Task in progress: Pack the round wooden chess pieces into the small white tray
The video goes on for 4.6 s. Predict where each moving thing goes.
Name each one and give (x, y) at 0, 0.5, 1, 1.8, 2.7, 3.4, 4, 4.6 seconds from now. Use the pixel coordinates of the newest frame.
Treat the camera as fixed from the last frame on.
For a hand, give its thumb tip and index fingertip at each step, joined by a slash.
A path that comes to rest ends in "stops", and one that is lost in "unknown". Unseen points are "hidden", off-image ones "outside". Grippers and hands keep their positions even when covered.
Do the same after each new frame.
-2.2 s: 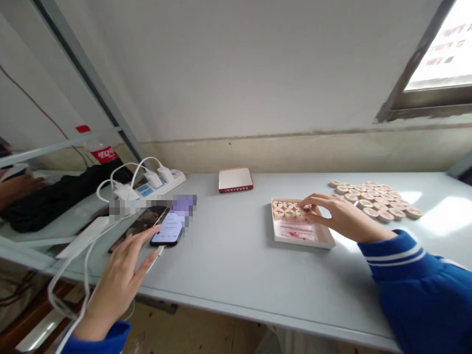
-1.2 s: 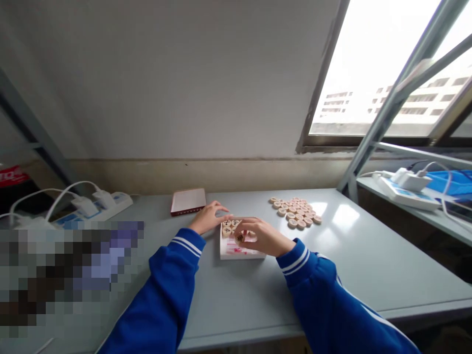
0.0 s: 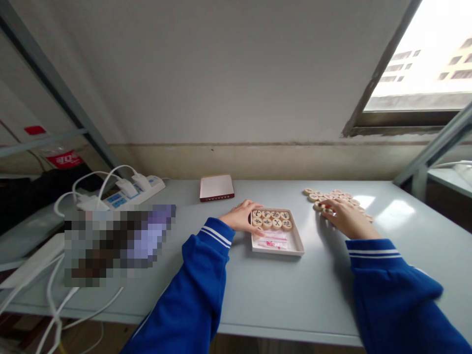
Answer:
round wooden chess piece: (319, 206) (284, 221) (271, 230) (268, 235) stops
round wooden chess piece: hidden hidden hidden (317, 206) (281, 233) stops
round wooden chess piece: hidden (304, 203) (304, 203) (304, 203) (304, 203) (304, 203) (297, 212) (288, 230)
left hand: (263, 237)/(264, 208) (263, 237)/(264, 208) (264, 236)/(265, 207) (269, 235)/(265, 209) (270, 234)/(266, 209) (276, 232)/(266, 207) stops
right hand: (324, 210)/(320, 207) (282, 224)/(279, 221) (268, 235)/(268, 237) (318, 209)/(312, 205) (280, 238)/(275, 233) (303, 206)/(299, 195) (296, 213)/(295, 213) (287, 237)/(285, 232)

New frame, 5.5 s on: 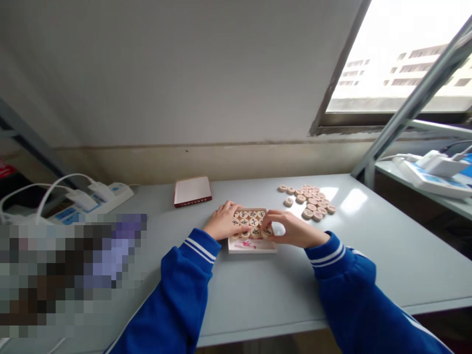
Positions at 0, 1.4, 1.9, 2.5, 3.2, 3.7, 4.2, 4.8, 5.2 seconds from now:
small white tray: (251, 231) (253, 231) (249, 227) (250, 222) stops
round wooden chess piece: (289, 202) (281, 208) (241, 228) (238, 232) (294, 198) hidden hidden hidden hidden
round wooden chess piece: hidden hidden hidden hidden hidden (292, 205) (286, 209) (244, 226) (235, 234)
left hand: (250, 228)/(243, 209) (233, 210)/(235, 211) (233, 206)/(233, 207) (231, 205)/(232, 204) (243, 238)/(236, 197) (243, 237)/(237, 199) (243, 236)/(238, 200) (241, 233)/(238, 200) (245, 226)/(237, 200)
right hand: (269, 235)/(262, 233) (277, 207)/(275, 204) (241, 234)/(236, 230) (238, 233)/(234, 235) (294, 195)/(287, 198) (293, 206)/(288, 205) (284, 205)/(285, 206) (251, 233)/(248, 231) (249, 233)/(246, 235)

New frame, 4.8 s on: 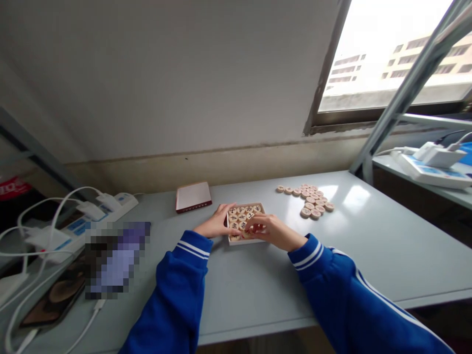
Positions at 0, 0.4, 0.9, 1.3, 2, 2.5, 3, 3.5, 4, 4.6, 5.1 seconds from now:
round wooden chess piece: (243, 228) (235, 236) stops
round wooden chess piece: (305, 212) (305, 212) (305, 212) (248, 232) (247, 231) (293, 208) stops
round wooden chess piece: (288, 190) (288, 190) (288, 190) (288, 190) (288, 190) (288, 190) (288, 193) (252, 227) (251, 233) stops
right hand: (250, 234)/(246, 232) (247, 234)/(245, 236) (304, 209)/(303, 204) (252, 236)/(243, 232) (248, 237)/(242, 231) (289, 205)/(289, 201) (286, 193)/(287, 194) (259, 234)/(250, 228) (255, 236)/(245, 228) (252, 236)/(248, 231) (254, 224)/(251, 225)

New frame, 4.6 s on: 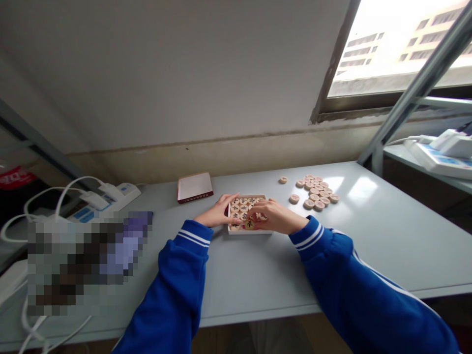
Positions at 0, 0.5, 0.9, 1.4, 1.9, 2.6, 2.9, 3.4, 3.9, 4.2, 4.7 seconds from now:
round wooden chess piece: (283, 180) (283, 180) (283, 180) (277, 189) (255, 220) (254, 225) stops
round wooden chess piece: hidden hidden hidden hidden hidden hidden (325, 196) (282, 211) (263, 224) stops
left hand: (242, 223)/(239, 194) (247, 230)/(237, 192) (250, 220)/(239, 192) (247, 225)/(238, 193) (246, 226)/(239, 193) (254, 218)/(239, 191) (253, 218)/(238, 191) (252, 219)/(237, 191) (252, 220)/(237, 192) (252, 221)/(237, 192) (247, 214)/(233, 189)
right hand: (253, 226)/(250, 222) (255, 215)/(252, 216) (287, 186)/(284, 177) (278, 189)/(279, 188) (262, 226)/(251, 221) (311, 182)/(309, 183) (322, 199)/(318, 192) (284, 213)/(275, 208) (267, 224)/(258, 222) (267, 224)/(261, 229) (269, 219)/(268, 221)

